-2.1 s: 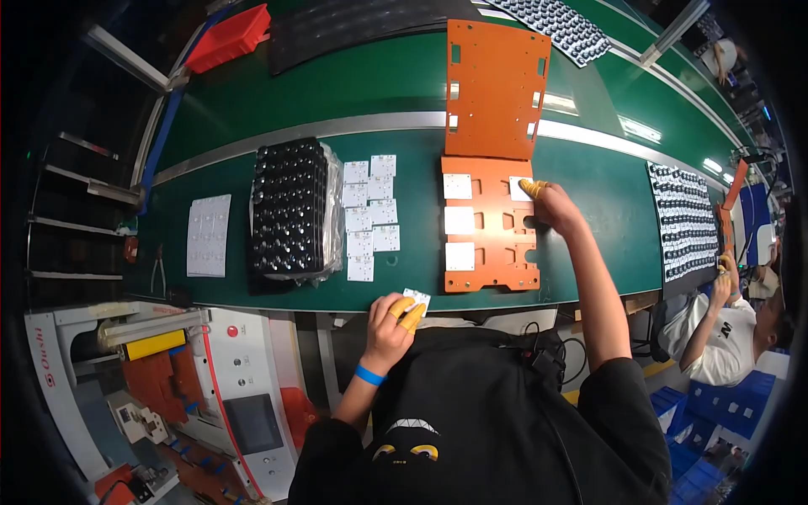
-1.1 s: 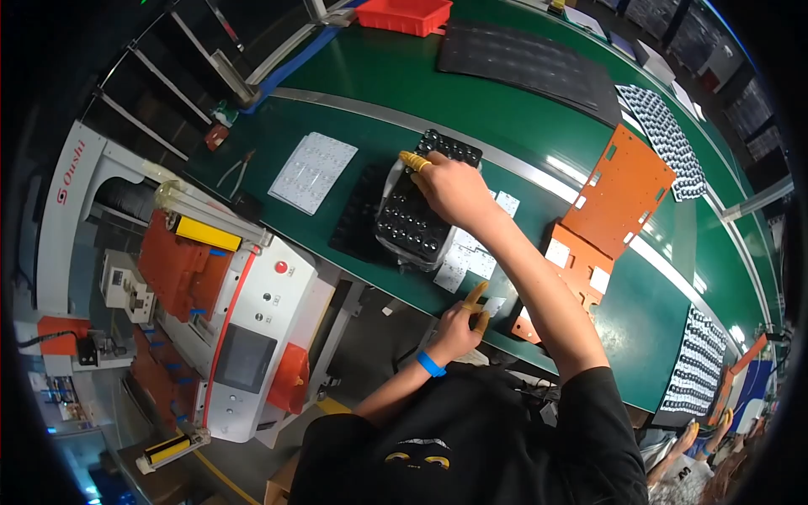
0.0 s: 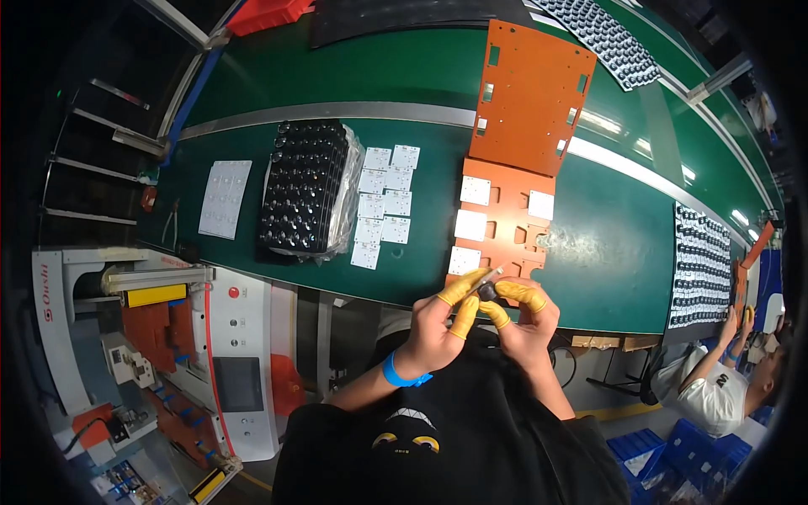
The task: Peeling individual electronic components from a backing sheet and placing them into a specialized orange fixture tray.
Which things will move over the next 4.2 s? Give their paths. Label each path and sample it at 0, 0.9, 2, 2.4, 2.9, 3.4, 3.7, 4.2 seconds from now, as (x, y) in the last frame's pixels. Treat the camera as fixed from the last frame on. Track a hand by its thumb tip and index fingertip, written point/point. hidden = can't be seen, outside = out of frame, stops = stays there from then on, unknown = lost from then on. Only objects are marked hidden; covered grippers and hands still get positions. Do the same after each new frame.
small white circuit board: (486, 278) (489, 304) (537, 239) stops
small white circuit board: (395, 230) (395, 230) (395, 232) (417, 278) (393, 295) (359, 290) (361, 270) (445, 269)
small round black component: (486, 292) (485, 314) hidden hidden hidden hidden hidden hidden
small round black component: hidden hidden hidden hidden hidden hidden (372, 259) (450, 286)
left hand: (472, 298)/(477, 269) (488, 326)/(487, 299) (419, 279)/(405, 249) (426, 311)/(419, 287) (389, 312)/(393, 299) (367, 310)/(354, 294) (359, 287)/(345, 265) (429, 292)/(431, 266)
right hand: (483, 304)/(498, 286) (521, 303)/(495, 317) (541, 240)/(540, 250) (563, 219)/(563, 216) (324, 182)/(315, 167) (294, 168)/(294, 155) (375, 275)/(371, 249) (447, 301)/(459, 285)

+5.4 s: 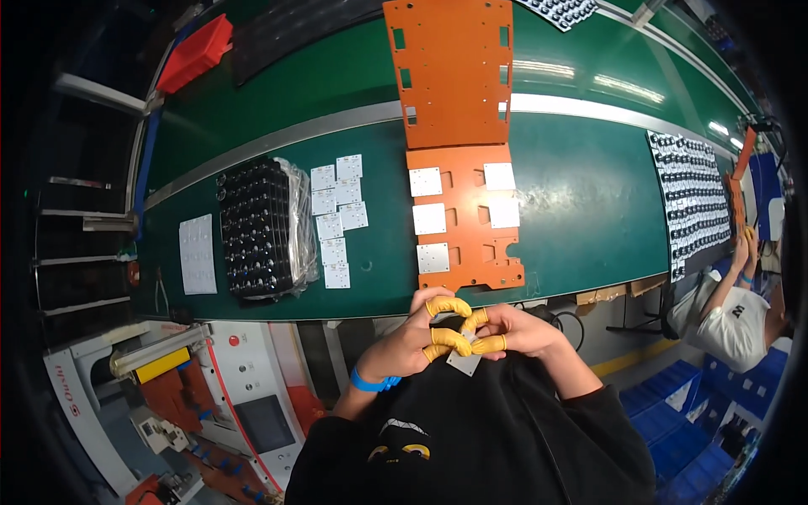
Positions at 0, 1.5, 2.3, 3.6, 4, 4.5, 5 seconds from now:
orange hinged fixture tray: (460, 149) (467, 171) (464, 213) (628, 330) (634, 292) (625, 299) (625, 299)
orange hinged fixture tray: (735, 182) (735, 182) (735, 182) (735, 182) (735, 182) (735, 182) (601, 197)
small white circuit board: (465, 357) (505, 253) hidden hidden hidden hidden hidden
left hand: (456, 352)/(469, 342) (402, 269)/(397, 255) (403, 261)/(397, 245) (398, 258)/(386, 240) (400, 258)/(384, 233) (397, 262)/(384, 238) (408, 266)/(400, 242)
right hand: (475, 348)/(464, 342) (557, 92)/(519, 100) (486, 214)/(493, 210) (629, 342)/(621, 340) (630, 284)/(630, 298) (580, 317)/(581, 327) (615, 260)/(631, 232)

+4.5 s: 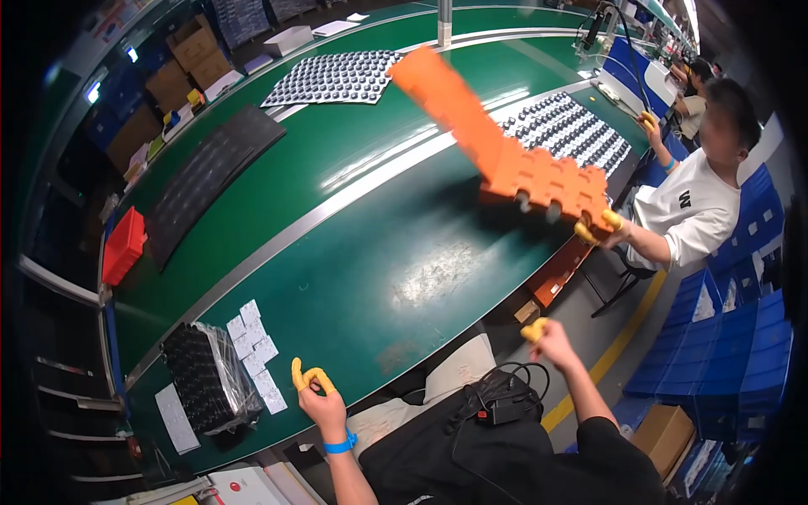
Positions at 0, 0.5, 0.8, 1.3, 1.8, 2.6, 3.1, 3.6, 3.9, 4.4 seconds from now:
orange hinged fixture tray: (502, 164) (482, 222) (487, 202) (383, 226) (323, 258) stops
small white circuit board: (274, 401) (274, 401) (274, 401) (274, 401) (288, 410) (299, 415) (290, 416) (325, 404) (350, 395) (362, 388)
small round black component: hidden hidden hidden hidden hidden hidden hidden (355, 395) (375, 398) (382, 396)
left hand: (320, 373)/(297, 358) (329, 373)/(309, 356) (333, 369)/(319, 355) (337, 369)/(324, 357) (324, 418)/(307, 412) (331, 423)/(311, 414) (312, 416)/(284, 416) (334, 407)/(322, 396) (351, 407)/(345, 387) (365, 403)/(356, 384)
right hand: (523, 332)/(531, 339) (503, 263)/(497, 229) (513, 228)/(504, 193) (417, 270)/(416, 239) (312, 304)/(310, 285) (181, 353)/(176, 342) (198, 369)/(193, 357) (364, 407)/(352, 384) (384, 409)/(379, 390) (390, 404)/(387, 391)

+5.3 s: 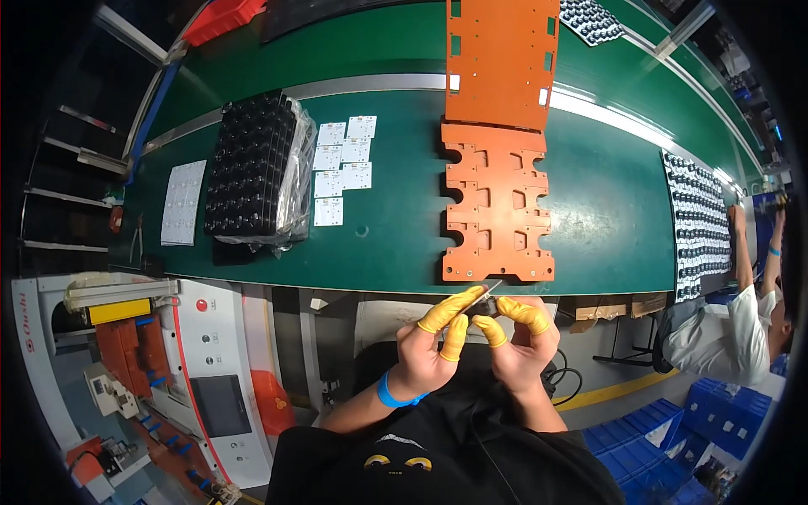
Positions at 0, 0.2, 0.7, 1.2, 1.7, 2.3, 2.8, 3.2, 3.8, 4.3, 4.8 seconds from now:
small white circuit board: (482, 297) (490, 299) (462, 295) (486, 287) (447, 174) (462, 159) stops
small white circuit board: (356, 175) (356, 175) (356, 175) (356, 175) (356, 175) (356, 175) (367, 183) (407, 264) (354, 294) (424, 272) (468, 297)
small round black component: hidden hidden hidden hidden hidden hidden hidden hidden (276, 104) (467, 292) (479, 304)
left hand: (461, 318)/(467, 290) (462, 320)/(472, 290) (469, 319)/(457, 281) (477, 317)/(471, 286) (442, 175)/(433, 188) (455, 158)/(436, 174) (418, 223)/(388, 198) (423, 299)/(420, 275) (360, 307)/(351, 298) (421, 291)/(399, 257) (464, 313)/(458, 282)
right hand: (478, 320)/(498, 305) (484, 322)/(500, 303) (482, 315)/(485, 303) (474, 303)/(494, 296) (527, 264)/(531, 252) (578, 243)/(578, 238) (589, 234)/(585, 224) (379, 153)/(373, 130) (260, 120)/(267, 97) (467, 310)/(476, 282) (476, 321)/(492, 301)

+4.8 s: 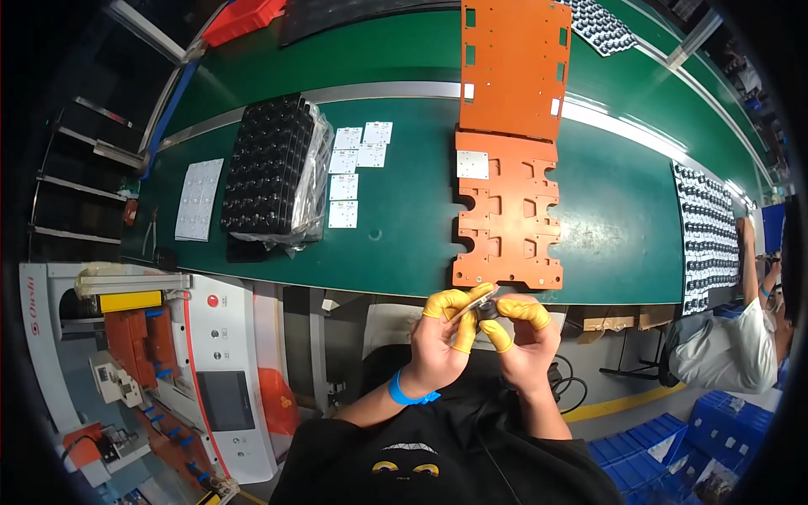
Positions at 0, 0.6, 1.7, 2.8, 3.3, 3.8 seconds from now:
small white circuit board: (476, 302) (486, 299) (503, 322) (513, 331) (521, 334) (509, 343)
small round black component: (486, 309) (487, 311) (505, 335) (512, 342) (521, 346) (509, 354)
left hand: (472, 318)/(466, 287) (478, 326)/(482, 290) (482, 341)/(498, 314) (483, 347)/(500, 321) (494, 349)/(512, 322) (483, 358)/(499, 330)
right hand: (483, 326)/(499, 306) (482, 327)/(499, 309) (491, 343)/(517, 335) (497, 350)/(525, 340) (504, 354)/(531, 339) (496, 361)/(520, 350)

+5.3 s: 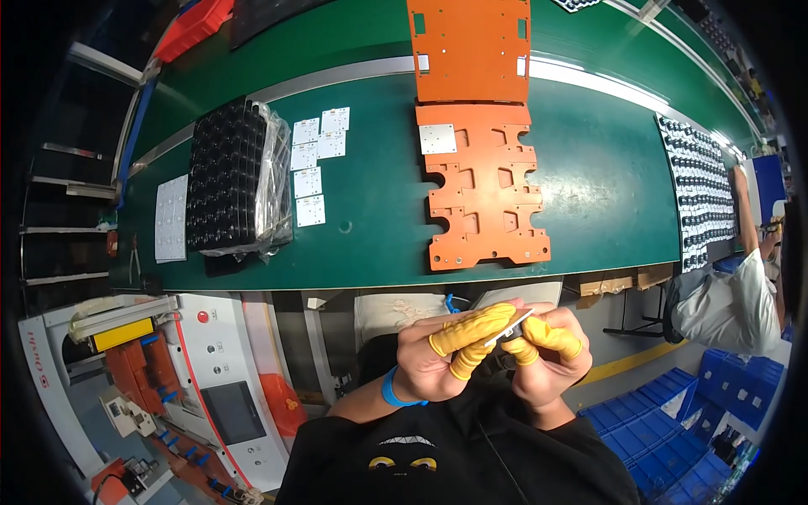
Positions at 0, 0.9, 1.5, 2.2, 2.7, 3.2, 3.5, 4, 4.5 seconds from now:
small white circuit board: (509, 327) (483, 276) (432, 189) (447, 183) stops
small round black component: (511, 335) (483, 291) hidden hidden hidden hidden hidden hidden hidden
black plastic cavity tray: (225, 175) (225, 175) (225, 175) (225, 175) (223, 167) (164, 170) (211, 228) stops
left hand: (488, 341)/(500, 307) (484, 309)/(467, 281) (429, 198)/(420, 202) (441, 187)/(421, 183) (262, 211)/(202, 192) (198, 214)/(155, 216) (230, 247)/(198, 247) (243, 272)/(227, 267) (375, 254)/(351, 232)
right hand: (500, 342)/(521, 326) (473, 304)/(490, 292) (549, 258)/(547, 239) (574, 208)/(570, 207) (577, 203)/(575, 205) (585, 197)/(583, 204) (586, 195)/(584, 201) (356, 214)/(336, 187) (272, 248)/(245, 232)

